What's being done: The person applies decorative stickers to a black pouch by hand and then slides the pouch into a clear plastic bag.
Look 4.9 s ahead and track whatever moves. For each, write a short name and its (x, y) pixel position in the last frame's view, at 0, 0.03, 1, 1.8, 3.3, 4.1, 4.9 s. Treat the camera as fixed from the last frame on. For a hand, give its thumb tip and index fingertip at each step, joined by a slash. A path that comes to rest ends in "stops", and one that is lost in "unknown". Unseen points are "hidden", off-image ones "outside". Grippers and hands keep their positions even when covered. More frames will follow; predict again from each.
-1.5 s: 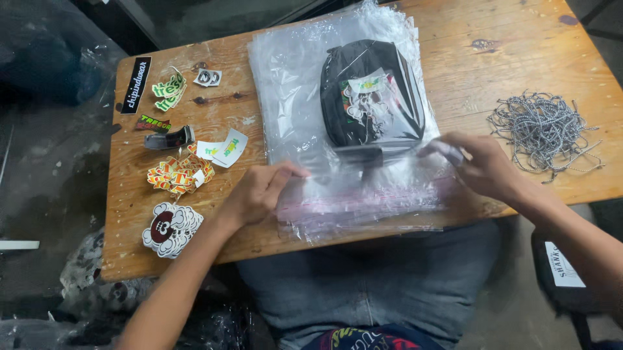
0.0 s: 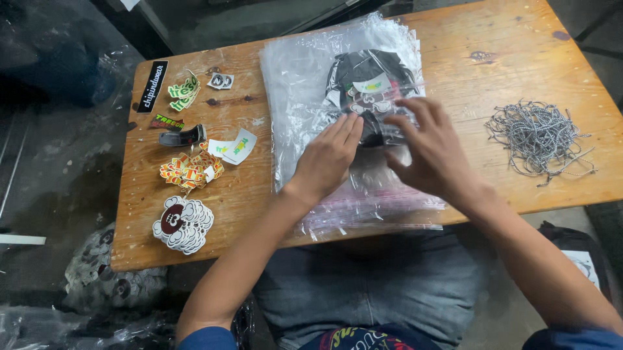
black pouch in clear plastic bag: (372, 97) (372, 96) outside outside outside outside hidden
left hand: (342, 150)/(362, 120) (342, 147)/(362, 117) outside/(159, 346) outside outside outside (368, 301)/(371, 278)
right hand: (391, 147)/(394, 112) (387, 152)/(385, 118) (291, 281)/(275, 262) outside (163, 304)/(171, 292) (187, 317)/(202, 336) (438, 293)/(429, 293)

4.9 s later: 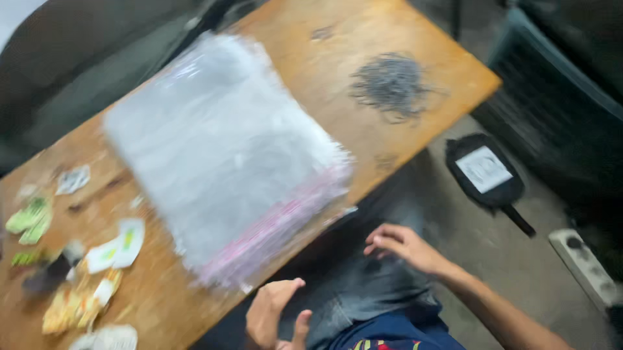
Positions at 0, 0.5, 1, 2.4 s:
black pouch with white Shanks label: (484, 171) (474, 141) (495, 161) (180, 163)
left hand: (304, 311)/(298, 286) (417, 227)/(419, 219) (427, 203)/(420, 186) (204, 166)/(211, 157)
right hand: (374, 240)/(369, 244) (489, 158)/(513, 167) (501, 195)/(505, 197) (327, 68)/(321, 62)

